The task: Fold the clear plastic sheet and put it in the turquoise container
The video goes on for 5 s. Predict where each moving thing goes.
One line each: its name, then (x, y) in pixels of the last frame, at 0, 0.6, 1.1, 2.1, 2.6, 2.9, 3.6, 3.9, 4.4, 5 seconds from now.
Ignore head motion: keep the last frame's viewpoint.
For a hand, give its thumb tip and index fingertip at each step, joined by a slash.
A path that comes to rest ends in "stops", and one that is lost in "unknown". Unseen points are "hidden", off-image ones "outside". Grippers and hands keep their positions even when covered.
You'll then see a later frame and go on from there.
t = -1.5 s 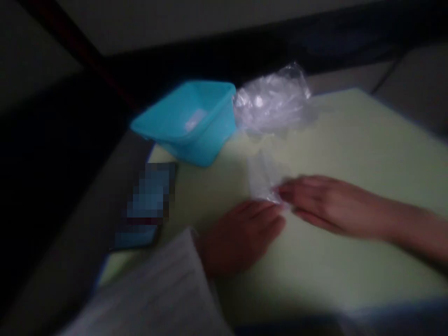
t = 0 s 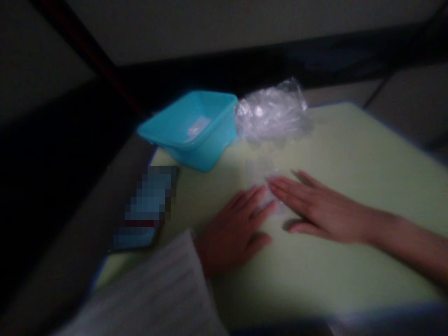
small folded clear plastic sheet: (264, 184) (265, 185) (266, 186) (266, 187) (265, 190) (266, 190) (266, 188) (266, 187) (269, 191) (271, 193)
left hand: (269, 240)/(275, 206) (264, 226)/(270, 206) (261, 220)/(265, 213) (262, 221)/(266, 213) (265, 228)/(261, 194) (262, 223)/(263, 196) (259, 219)/(266, 216) (261, 221)/(264, 214) (262, 219)/(264, 220) (260, 216)/(265, 219)
right hand: (287, 231)/(269, 189) (288, 227)/(275, 209) (290, 218)/(289, 219) (287, 225)/(281, 215) (287, 232)/(274, 215) (293, 225)/(288, 223) (290, 220)/(290, 223) (290, 214)/(291, 217) (289, 216)/(281, 210) (293, 212)/(289, 212)

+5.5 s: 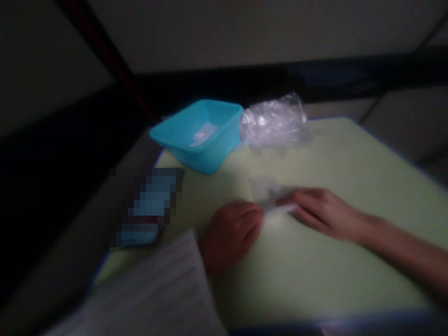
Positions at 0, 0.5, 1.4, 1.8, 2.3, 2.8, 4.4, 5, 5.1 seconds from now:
small folded clear plastic sheet: (271, 198) (271, 199) (275, 204) (273, 202) (274, 207) (275, 206) (276, 204) (280, 196) (282, 194)
left hand: (263, 221)/(264, 225) (263, 220)/(264, 225) (260, 218)/(259, 196) (258, 218)/(252, 188) (268, 237)/(272, 202) (268, 237)/(271, 205) (263, 216)/(252, 187) (217, 173)/(199, 163) (191, 155)/(170, 154)
right hand: (291, 211)/(285, 213) (292, 215)/(284, 215) (286, 200)/(296, 209) (290, 190)/(288, 180) (275, 226)/(265, 186) (279, 228)/(266, 191) (278, 204)/(280, 184) (285, 193)/(286, 179) (284, 191)/(287, 179)

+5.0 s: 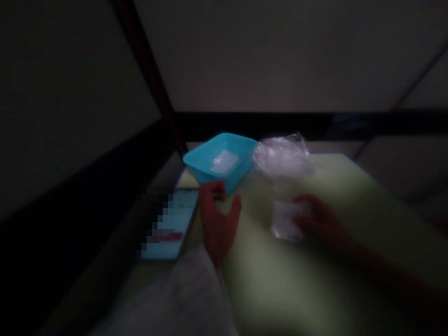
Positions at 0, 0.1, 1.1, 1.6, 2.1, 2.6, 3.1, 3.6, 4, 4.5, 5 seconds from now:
small folded clear plastic sheet: (290, 220) (291, 219) (302, 218) (319, 160) (295, 178) (280, 188) (282, 188) (280, 188) (279, 188) (278, 191) (275, 189)
turquoise plastic container: (222, 161) (222, 161) (235, 154) (280, 182) (285, 188) (285, 191) (284, 192) (284, 192) (284, 193) (287, 194) (281, 191)
left hand: (238, 196)/(226, 187) (218, 179)/(200, 178) (218, 182)/(217, 177) (242, 206)/(241, 200) (246, 210)/(244, 204) stops
right hand: (294, 218)/(295, 205) (294, 216)/(295, 205) (306, 216)/(308, 210) (331, 161)/(340, 148) unknown

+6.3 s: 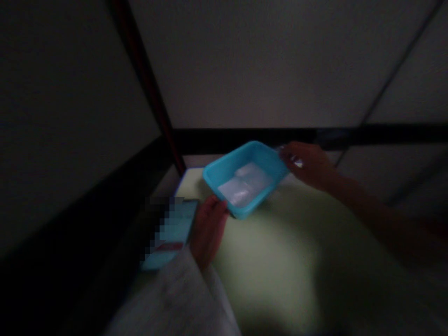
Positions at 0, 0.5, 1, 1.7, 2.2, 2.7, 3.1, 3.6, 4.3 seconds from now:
small folded clear plastic sheet: (251, 177) (226, 177) stops
turquoise plastic container: (246, 178) (223, 180) stops
large loose clear plastic sheet: hidden hidden hidden (278, 168) (275, 169) (263, 195) (265, 203) (264, 209) (266, 225)
left hand: (230, 201)/(227, 200) (222, 196)/(215, 202) (225, 202)/(221, 199) (250, 218)/(248, 212) (253, 223)/(251, 219) (247, 210)/(244, 204) (251, 215)/(248, 206) (254, 216)/(250, 206) (261, 242)/(271, 226)
right hand: (285, 158)/(278, 160) (286, 185)/(282, 180) (277, 183)/(276, 177) (274, 175)/(276, 162) (274, 169)/(277, 158) (273, 242)/(258, 222) (277, 219)/(271, 209) (273, 221)/(269, 204) (286, 217)/(277, 210)

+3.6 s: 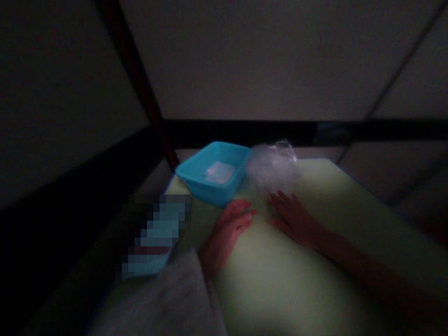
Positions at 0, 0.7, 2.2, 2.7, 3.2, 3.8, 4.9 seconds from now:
large loose clear plastic sheet: (261, 207) (263, 224) (278, 226) (268, 216) (276, 231) (277, 229) (285, 254)
left hand: (250, 215)/(246, 203) (257, 243)/(268, 226) (254, 229)/(249, 221) (248, 223)/(244, 211) (248, 211)/(240, 199) (241, 225)/(235, 208) (245, 217)/(254, 215)
right hand: (271, 220)/(267, 202) (284, 216)/(276, 208) (292, 206)/(286, 198) (297, 201)/(285, 184) (291, 202)/(284, 187) (307, 217)/(289, 185) (304, 216)/(287, 193)

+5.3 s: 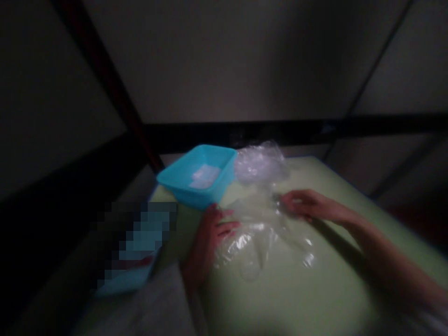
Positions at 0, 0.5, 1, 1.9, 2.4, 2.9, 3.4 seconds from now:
large loose clear plastic sheet: (262, 235) (270, 243) (274, 248) (267, 252) stops
left hand: (225, 213)/(221, 207) (244, 246)/(255, 235) (262, 272)/(275, 243) (223, 224)/(221, 207) (239, 243)/(243, 222) (227, 223)/(226, 214) (228, 224)/(229, 213)
right hand: (290, 212)/(282, 207) (285, 204)/(282, 207) (275, 254)/(258, 214) (269, 251)/(254, 219) (271, 249)/(257, 218) (278, 223)/(272, 206) (268, 255)/(252, 227)

